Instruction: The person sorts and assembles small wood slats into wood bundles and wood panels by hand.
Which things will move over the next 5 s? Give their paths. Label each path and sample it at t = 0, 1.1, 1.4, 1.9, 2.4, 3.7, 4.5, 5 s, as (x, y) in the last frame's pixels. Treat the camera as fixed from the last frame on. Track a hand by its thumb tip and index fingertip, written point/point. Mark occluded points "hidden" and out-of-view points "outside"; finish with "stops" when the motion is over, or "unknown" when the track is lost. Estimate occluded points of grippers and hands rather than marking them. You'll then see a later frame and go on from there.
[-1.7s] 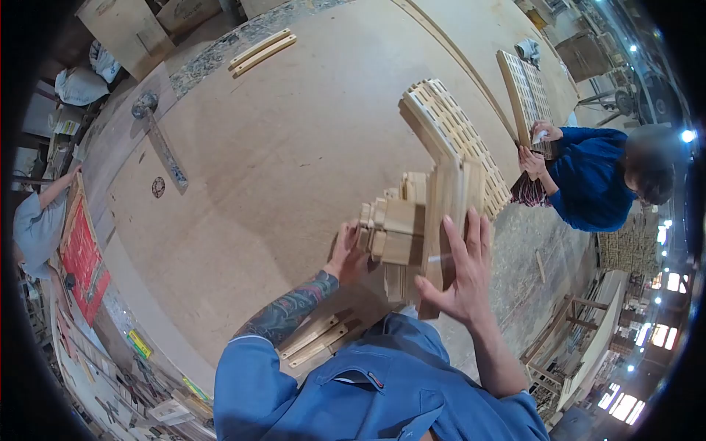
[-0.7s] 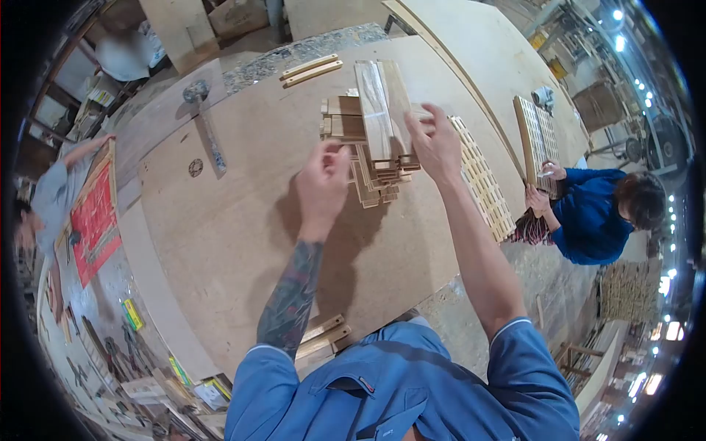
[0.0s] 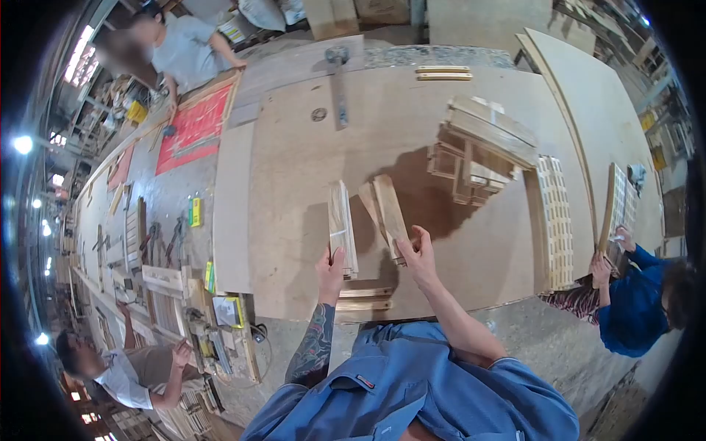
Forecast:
bunch of pale wood slats: (342, 228) (309, 216) (286, 218) (283, 221) (309, 227) stops
bunch of tan wood slats: (386, 217) (383, 207) (399, 210) (397, 205) (388, 200) (374, 219) stops
long slotted wood rail: hidden hidden hidden hidden hidden (447, 288) (260, 208) (260, 208)
long slotted wood rail: hidden hidden hidden hidden hidden (450, 295) (259, 248) (361, 300)
left hand: (343, 248)/(340, 239) (315, 234)/(298, 224) (298, 234)/(282, 226) (284, 236)/(272, 231) (299, 226)/(282, 218) (412, 325)/(411, 305) (246, 275)/(240, 265) (340, 308)/(342, 297)
right hand: (401, 239)/(414, 228) (372, 229)/(395, 220) (387, 230)/(410, 222) (381, 233)/(397, 227) (388, 224)/(411, 211) (472, 316)/(478, 308) (337, 327)/(339, 300) (379, 308)/(370, 288)

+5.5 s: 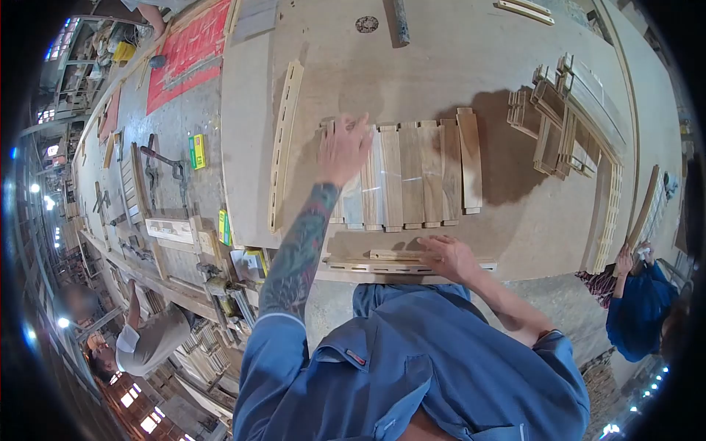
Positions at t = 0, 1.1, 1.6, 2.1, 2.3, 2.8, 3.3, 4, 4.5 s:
bunch of pale wood slats: (351, 190) (291, 255) (291, 255) (291, 255) (291, 255) (291, 255) (291, 255) hidden hidden
long slotted wood rail: (410, 267) (386, 274) (389, 272) (397, 272) stops
left hand: (371, 140)/(365, 124) (300, 305)/(307, 294) (300, 323)/(304, 316) (297, 338)/(319, 304) (293, 337)/(313, 298) (324, 327)/(336, 290) (373, 329)/(362, 310) (357, 309)/(355, 292) (381, 322)/(371, 295)
right hand: (426, 263)/(423, 241) (334, 282)/(330, 273) (341, 276)/(332, 264) (351, 206)/(363, 191) (359, 263)/(357, 252) (357, 283)/(355, 272) (361, 269)/(361, 254) (380, 271)/(382, 259) (383, 285)/(377, 278)

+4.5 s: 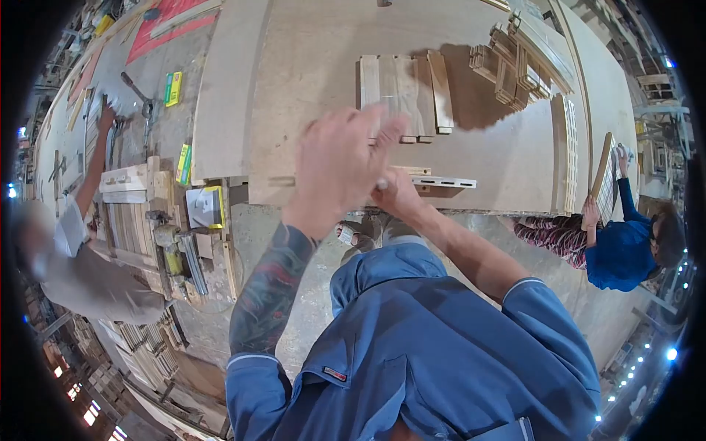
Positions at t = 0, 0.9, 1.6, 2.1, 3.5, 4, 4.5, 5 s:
left hand: (395, 131)/(375, 122) (408, 129)/(384, 119) (402, 130)/(381, 122) (405, 135)/(388, 125) (444, 138)/(404, 126) (435, 123)/(408, 110) (475, 142)/(450, 126) (463, 145)/(432, 139)
right hand: (366, 185)/(360, 174) (400, 128)/(401, 121) (360, 112)/(379, 98) (399, 174)/(397, 163) (398, 141)/(407, 136) (394, 177)/(395, 164) (393, 184)/(390, 170) (401, 130)/(411, 123)

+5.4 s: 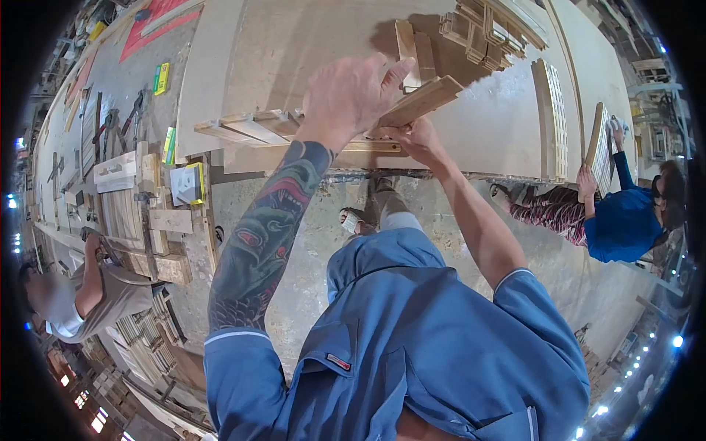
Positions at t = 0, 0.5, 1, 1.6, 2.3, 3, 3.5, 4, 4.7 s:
bunch of tan wood slats: (410, 53) (410, 53) (410, 53) (410, 53) (426, 66) (469, 104) hidden hidden hidden
long slotted wood rail: (289, 137) (289, 137) (289, 137) (289, 137) (289, 137) (289, 137) (289, 137) (364, 95) outside
left hand: (413, 67)/(382, 70) (449, 64)/(419, 66) (454, 82)/(422, 71) (460, 75)/(434, 65) (495, 112)/(455, 105) (473, 88)/(452, 88) (520, 105)/(496, 90) (271, 182)/(303, 163) (280, 53)/(269, 50)
right hand: (385, 131)/(384, 122) (391, 134)/(381, 118) (377, 84)/(380, 70) (409, 133)/(406, 126) (422, 100)/(428, 89) (442, 129)/(440, 119) (428, 145)/(427, 142) (424, 119)/(413, 103) (449, 148)/(454, 130)

